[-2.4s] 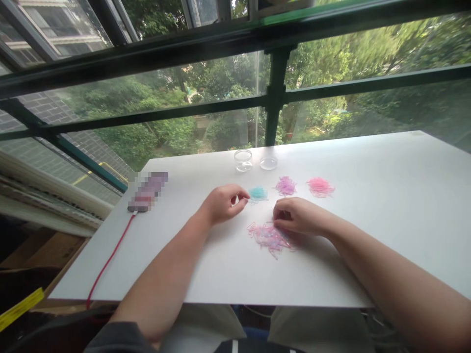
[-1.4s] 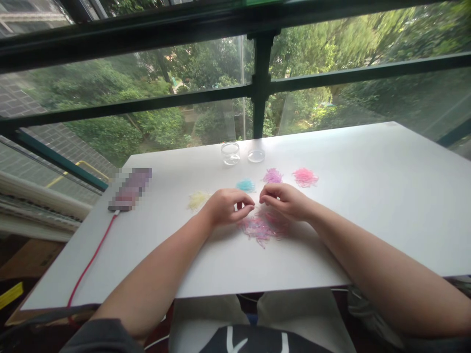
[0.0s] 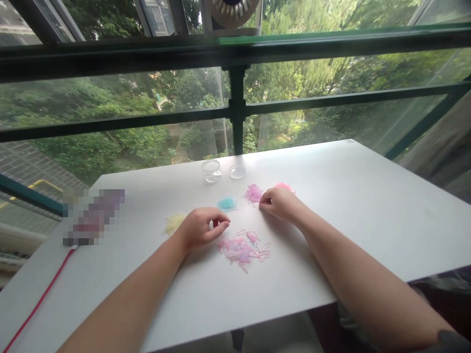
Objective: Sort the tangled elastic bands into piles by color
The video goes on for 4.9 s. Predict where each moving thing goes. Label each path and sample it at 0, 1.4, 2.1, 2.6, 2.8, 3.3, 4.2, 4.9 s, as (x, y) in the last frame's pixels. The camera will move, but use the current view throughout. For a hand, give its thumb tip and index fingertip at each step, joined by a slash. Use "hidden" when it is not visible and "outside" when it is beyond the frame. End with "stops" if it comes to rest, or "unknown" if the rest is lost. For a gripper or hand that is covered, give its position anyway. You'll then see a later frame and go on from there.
left hand: (225, 224)/(228, 225) (234, 227)/(237, 222) (238, 226)/(237, 226) (236, 225)/(235, 229) (236, 227)/(235, 230) (235, 229)/(234, 231) stops
right hand: (264, 206)/(261, 209) (241, 223)/(241, 226) (246, 220)/(246, 222) (242, 226)/(243, 225) (241, 228)/(244, 227) (243, 226)/(245, 227) (243, 222)/(245, 221) (243, 224)/(245, 225)

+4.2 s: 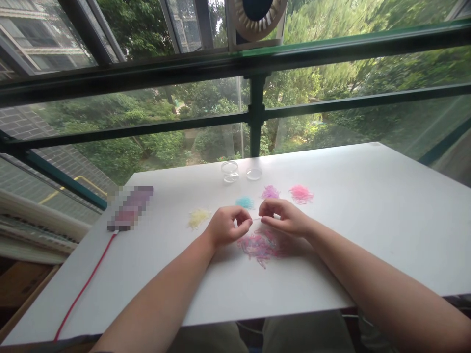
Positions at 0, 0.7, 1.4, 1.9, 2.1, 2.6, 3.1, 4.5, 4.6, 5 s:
left hand: (249, 223)/(250, 225) (250, 224)/(250, 226) (251, 224)/(251, 225) (252, 225)/(254, 220) (253, 223)/(253, 223) (253, 224)/(253, 227) (258, 230)/(256, 221) (255, 225)/(255, 222) stops

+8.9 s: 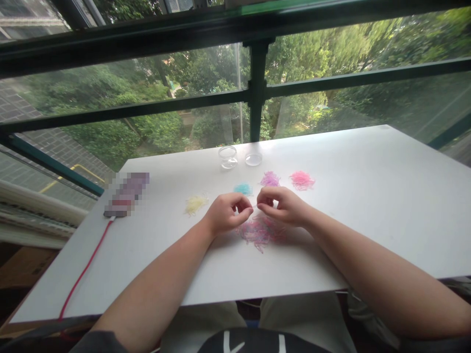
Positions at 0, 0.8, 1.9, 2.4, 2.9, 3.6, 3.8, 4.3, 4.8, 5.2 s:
pink elastic band: (255, 207) (255, 208) (255, 206) (255, 205) (279, 182) hidden hidden hidden hidden hidden
right hand: (262, 208)/(263, 210) (259, 208)/(263, 211) (260, 206)/(259, 209) (262, 204)/(261, 207) (283, 183)/(279, 187) (285, 184)/(274, 181) (282, 191)/(268, 192) (281, 218)/(264, 221) (274, 220)/(269, 222) (268, 218)/(265, 221)

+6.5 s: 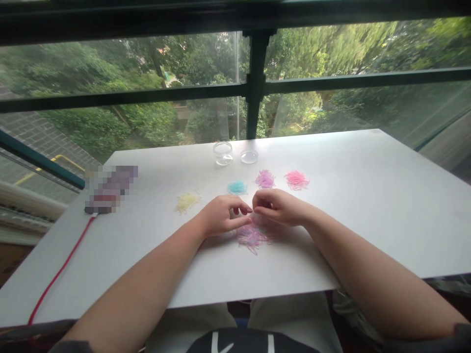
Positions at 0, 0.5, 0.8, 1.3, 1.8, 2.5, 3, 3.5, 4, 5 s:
left hand: (250, 221)/(251, 214) (245, 213)/(247, 215) (246, 213)/(247, 214) (247, 212)/(246, 213) (246, 211)/(246, 211) (244, 208)/(246, 210) (247, 212)/(247, 214) (244, 211)/(246, 214) stops

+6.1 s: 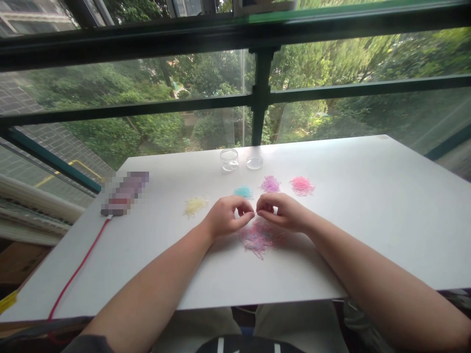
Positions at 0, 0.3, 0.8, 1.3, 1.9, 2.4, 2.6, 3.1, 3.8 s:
pink elastic band: (256, 214) (256, 213) (269, 197) (276, 193) hidden hidden hidden hidden hidden
thin pastel elastic band: hidden hidden hidden hidden hidden hidden (266, 225) (265, 219) (258, 216)
right hand: (262, 213)/(262, 216) (263, 213)/(264, 215) (274, 198)/(273, 201) (280, 192)/(277, 194) (283, 186)/(276, 186) (275, 227)/(266, 224) (273, 226)/(268, 227) (274, 221)/(271, 223) (261, 214)/(262, 215)

